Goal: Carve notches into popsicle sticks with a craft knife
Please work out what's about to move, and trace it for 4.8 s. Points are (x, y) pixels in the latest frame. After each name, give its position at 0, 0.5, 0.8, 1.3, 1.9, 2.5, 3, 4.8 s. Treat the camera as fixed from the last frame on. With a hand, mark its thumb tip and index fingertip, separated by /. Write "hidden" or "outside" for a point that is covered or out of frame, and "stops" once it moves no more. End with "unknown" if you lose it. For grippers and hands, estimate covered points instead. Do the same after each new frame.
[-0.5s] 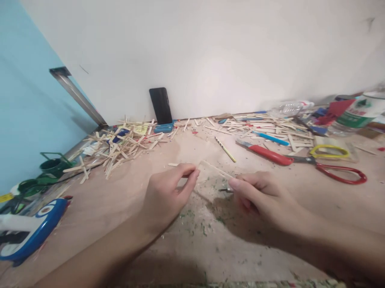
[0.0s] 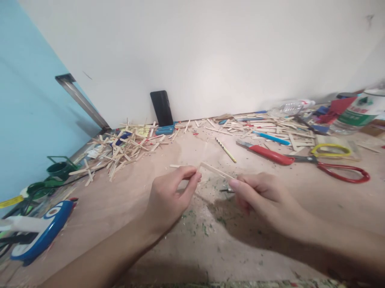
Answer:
notched wooden popsicle stick: (218, 171) (218, 174) (213, 177) (215, 181) (218, 178) (218, 179) (218, 180) (232, 198)
notched wooden popsicle stick: (199, 168) (200, 167) (198, 164) (202, 167) (203, 167) (203, 168) (202, 168) (254, 238)
left hand: (195, 174)/(200, 176) (203, 174)/(203, 161) (197, 173)/(203, 168) (200, 176)/(206, 169) (205, 178)/(207, 169) (208, 177)/(204, 168) (204, 180)/(207, 169) (250, 242)/(261, 250)
right hand: (224, 173)/(247, 208) (221, 178)/(251, 204) (217, 184)/(249, 208) (218, 186)/(248, 210) (222, 184)/(253, 207) (224, 186)/(255, 208) (221, 189)/(252, 211) (222, 172)/(216, 171)

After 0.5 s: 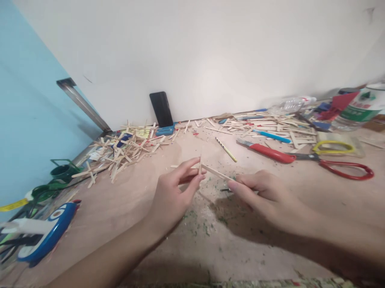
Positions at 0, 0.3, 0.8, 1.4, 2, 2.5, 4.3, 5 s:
notched wooden popsicle stick: (217, 174) (213, 177) (214, 180) (217, 178) (218, 178) (217, 179) (233, 197) (226, 175)
notched wooden popsicle stick: (200, 166) (198, 163) (202, 166) (202, 167) (203, 168) (202, 168) (255, 238) (228, 187)
left hand: (203, 174)/(203, 161) (197, 173)/(203, 168) (200, 176)/(206, 169) (205, 178)/(207, 169) (208, 177)/(204, 167) (204, 179)/(207, 168) (251, 242)/(262, 250) (229, 206)/(225, 194)
right hand: (220, 177)/(251, 203) (217, 183)/(249, 207) (218, 186)/(249, 209) (222, 183)/(253, 206) (224, 185)/(255, 207) (221, 188)/(252, 210) (222, 172)/(216, 170) (231, 167)/(244, 191)

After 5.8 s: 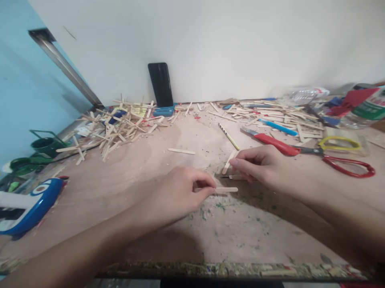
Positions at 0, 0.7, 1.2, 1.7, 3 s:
notched wooden popsicle stick: (224, 190) (214, 154) stops
plain wooden popsicle stick: (182, 151) (182, 151) (187, 151) (161, 139) (204, 188)
craft knife with olive handle: (239, 178) (239, 178) (249, 157) (258, 161) (247, 174)
left hand: (214, 189)/(220, 198) (183, 158)/(184, 153) (185, 161)/(181, 151) (164, 143)/(172, 145) (207, 187)/(204, 200)
right hand: (223, 160)/(239, 178) (233, 169)/(233, 163) (229, 165)/(227, 156) (228, 158)/(233, 168) (218, 179)/(225, 191)

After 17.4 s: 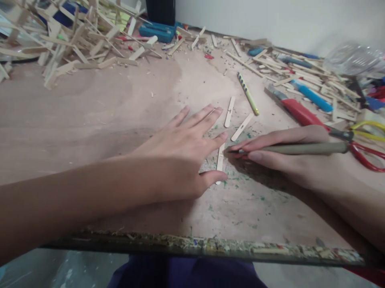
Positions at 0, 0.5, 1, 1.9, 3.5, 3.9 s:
plain wooden popsicle stick: (220, 162) (221, 163) (220, 162) (221, 163) (225, 144) (229, 150)
craft knife with olive handle: (290, 149) (286, 153) (286, 158) (284, 155) (302, 134) (326, 127)
left hand: (221, 174)/(224, 135) (224, 175)/(224, 137) (224, 174)/(225, 136) (224, 175)/(225, 134) (210, 150)/(214, 162) (211, 146)/(216, 160)
right hand: (241, 153)/(236, 148) (237, 158)/(232, 153) (238, 161)/(234, 159) (233, 160)/(229, 158) (249, 133)/(246, 144) (256, 132)/(262, 146)

